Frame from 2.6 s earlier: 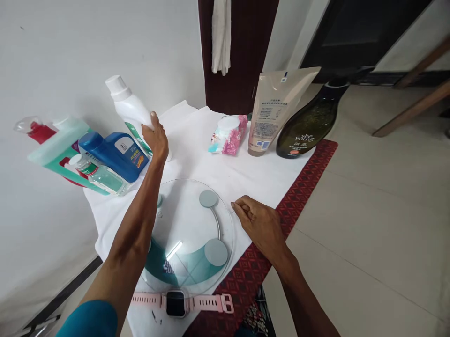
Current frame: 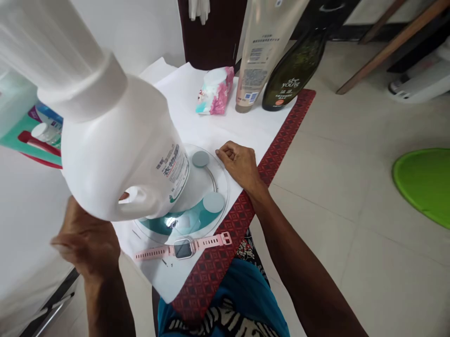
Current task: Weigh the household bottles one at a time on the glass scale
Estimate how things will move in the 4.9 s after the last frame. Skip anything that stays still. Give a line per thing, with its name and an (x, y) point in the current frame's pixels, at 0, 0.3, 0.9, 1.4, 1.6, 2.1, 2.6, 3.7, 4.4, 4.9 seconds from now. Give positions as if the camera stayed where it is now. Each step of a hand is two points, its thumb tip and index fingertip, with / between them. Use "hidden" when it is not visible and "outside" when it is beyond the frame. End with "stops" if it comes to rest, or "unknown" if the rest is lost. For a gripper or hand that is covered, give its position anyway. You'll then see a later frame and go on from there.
white detergent bottle: (127, 145) (120, 147) (161, 52) (173, 52) (178, 53) stops
small clear bottle with white cap: (46, 136) (46, 136) (46, 136) (46, 136) (46, 136) (46, 136) (65, 158) (155, 169) (155, 169) (153, 161)

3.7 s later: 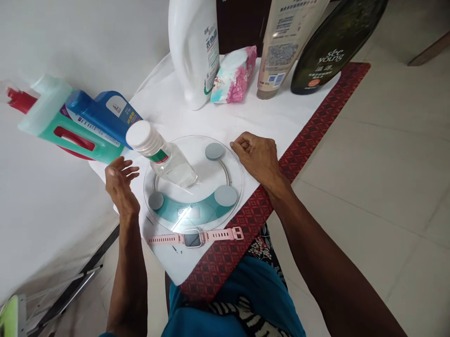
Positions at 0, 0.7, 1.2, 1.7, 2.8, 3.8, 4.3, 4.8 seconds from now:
small clear bottle with white cap: (167, 160) (167, 160) (166, 152) (214, 76) stops
blue bottle: (109, 115) (109, 115) (109, 115) (109, 115) (114, 120) (148, 152) (155, 154) (155, 154)
left hand: (112, 166)/(126, 161) (117, 170)/(122, 166) (187, 158)/(171, 151) (227, 87)/(210, 88) (126, 124)/(104, 125) (166, 161)/(150, 154) (96, 186)/(125, 160) (103, 182)/(121, 179)

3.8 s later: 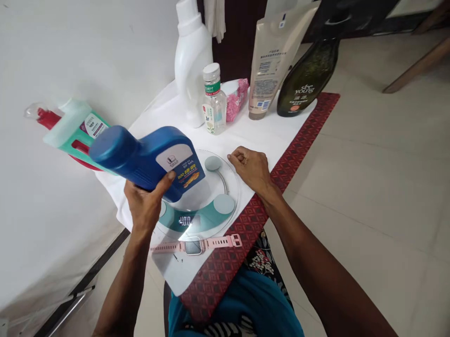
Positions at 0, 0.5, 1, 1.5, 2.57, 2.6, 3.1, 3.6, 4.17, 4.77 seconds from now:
blue bottle: (155, 163) (161, 165) (161, 165) (161, 166) (166, 79) (166, 80) (170, 85) stops
large translucent jug of green liquid: (77, 134) (77, 134) (77, 134) (77, 134) (77, 134) (77, 134) (77, 134) (82, 134) (87, 135) (144, 148)
left hand: (172, 170)/(157, 164) (112, 189)/(135, 169) (112, 189)/(127, 187) (180, 189)/(162, 177) (185, 88)/(173, 93) (185, 90)/(173, 94) (164, 111)/(148, 107) unknown

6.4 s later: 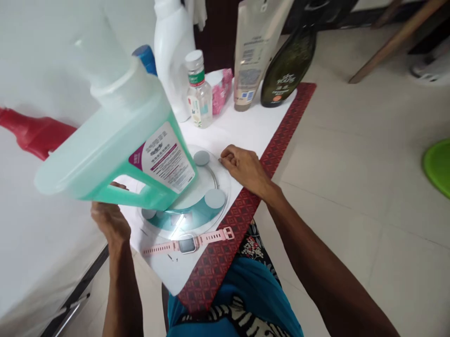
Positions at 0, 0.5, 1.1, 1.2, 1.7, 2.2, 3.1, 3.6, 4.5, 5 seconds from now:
large translucent jug of green liquid: (130, 145) (128, 128) (229, 57) (231, 70) (237, 82) stops
red detergent bottle: (41, 135) (41, 135) (41, 135) (41, 135) (41, 135) (61, 145) (64, 155) (126, 151) (141, 143) (141, 143)
right hand: (221, 160)/(222, 161) (235, 153)/(234, 160) (247, 142)/(243, 164) (246, 143)/(244, 164) (234, 152)/(237, 166) (222, 154)/(233, 169) (227, 154)/(233, 167) stops

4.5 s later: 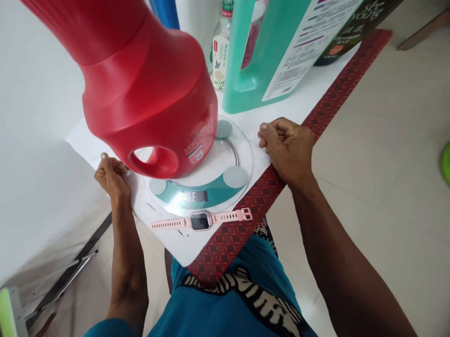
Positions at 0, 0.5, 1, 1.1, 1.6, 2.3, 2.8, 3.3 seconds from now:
large translucent jug of green liquid: (281, 47) (281, 47) (281, 47) (281, 47) (281, 47) (281, 47) (281, 47) (299, 4)
red detergent bottle: (148, 98) (148, 98) (136, 105) (108, 86) (110, 36) (135, 50) stops
left hand: (103, 149)/(111, 174) (96, 154)/(119, 160) (101, 115)/(118, 161) (60, 81)/(98, 144) (68, 22)/(105, 71) (101, 88)/(121, 108) (127, 115)/(130, 122) (134, 117)/(135, 124)
right hand: (257, 121)/(261, 140) (257, 120)/(261, 140) (266, 115)/(265, 140) (267, 113)/(265, 140) (268, 113)/(267, 140) (263, 121)/(263, 142) (216, 81)/(242, 48) (222, 33)/(237, 56)

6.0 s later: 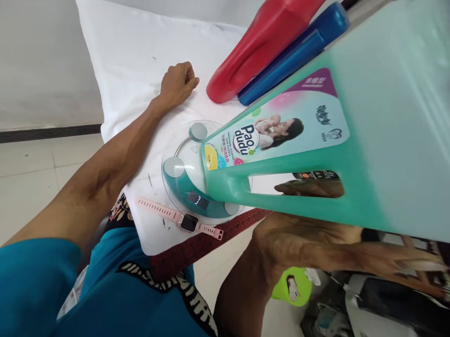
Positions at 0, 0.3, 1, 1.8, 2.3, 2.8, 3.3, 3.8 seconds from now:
large translucent jug of green liquid: (316, 140) (316, 140) outside outside outside outside stops
red detergent bottle: (260, 47) (260, 47) (260, 47) (260, 47) (260, 47) (260, 47) (277, 13) outside
left hand: (191, 81)/(189, 83) (197, 86)/(190, 91) (163, 129)/(156, 133) (160, 125)/(158, 129) (167, 121)/(157, 128) (209, 88)/(188, 93) (292, 14)/(256, 37) outside/(275, 21)
right hand: (391, 204)/(316, 157) outside/(328, 137) unknown

